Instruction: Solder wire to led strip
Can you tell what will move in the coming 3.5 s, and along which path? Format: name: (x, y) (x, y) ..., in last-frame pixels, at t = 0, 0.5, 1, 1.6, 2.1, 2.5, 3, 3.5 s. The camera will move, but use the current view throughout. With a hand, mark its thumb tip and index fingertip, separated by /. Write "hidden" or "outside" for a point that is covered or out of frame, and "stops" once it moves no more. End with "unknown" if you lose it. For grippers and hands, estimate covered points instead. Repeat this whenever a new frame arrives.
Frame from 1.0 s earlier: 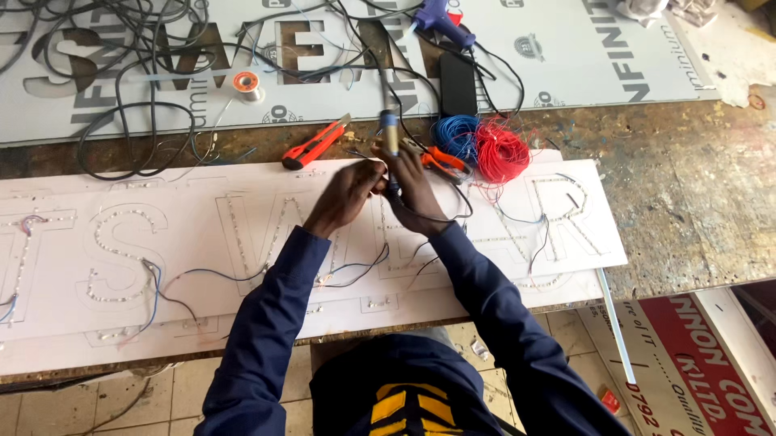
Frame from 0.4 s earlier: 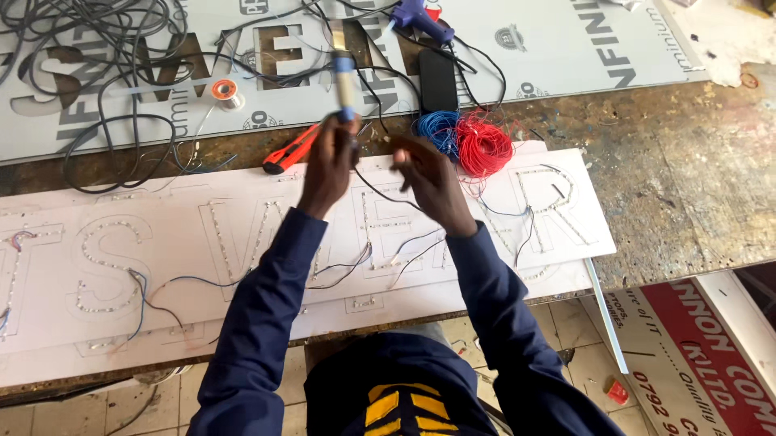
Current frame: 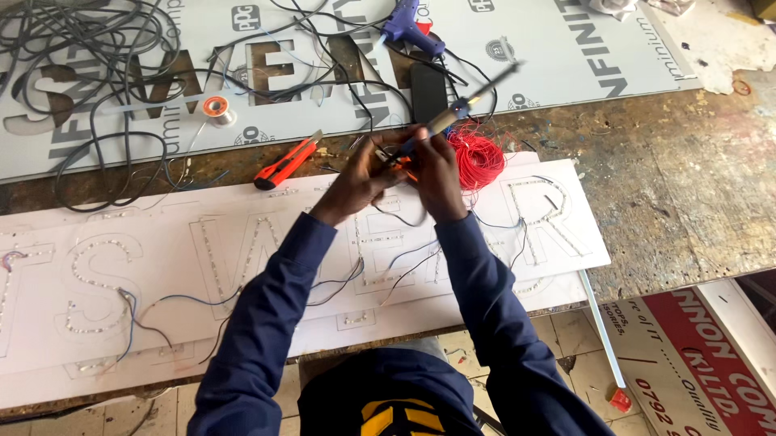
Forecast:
blue-handled soldering iron: (446, 117) (550, 78) (570, 105) (576, 118) (583, 119) (583, 127) stops
left hand: (407, 175)/(400, 140) (410, 92)/(413, 72) (474, 139)/(470, 129) (486, 113)/(503, 97) (398, 142)/(411, 120) (352, 186)/(358, 174) (360, 195)/(363, 188) (365, 198)/(368, 189)
right hand: (421, 131)/(407, 132) (521, 81)/(511, 86) (547, 109)/(539, 117) (541, 119)/(544, 120) (543, 109)/(570, 99) (505, 97)/(505, 85) (446, 181)/(463, 148) (486, 151)/(478, 137)

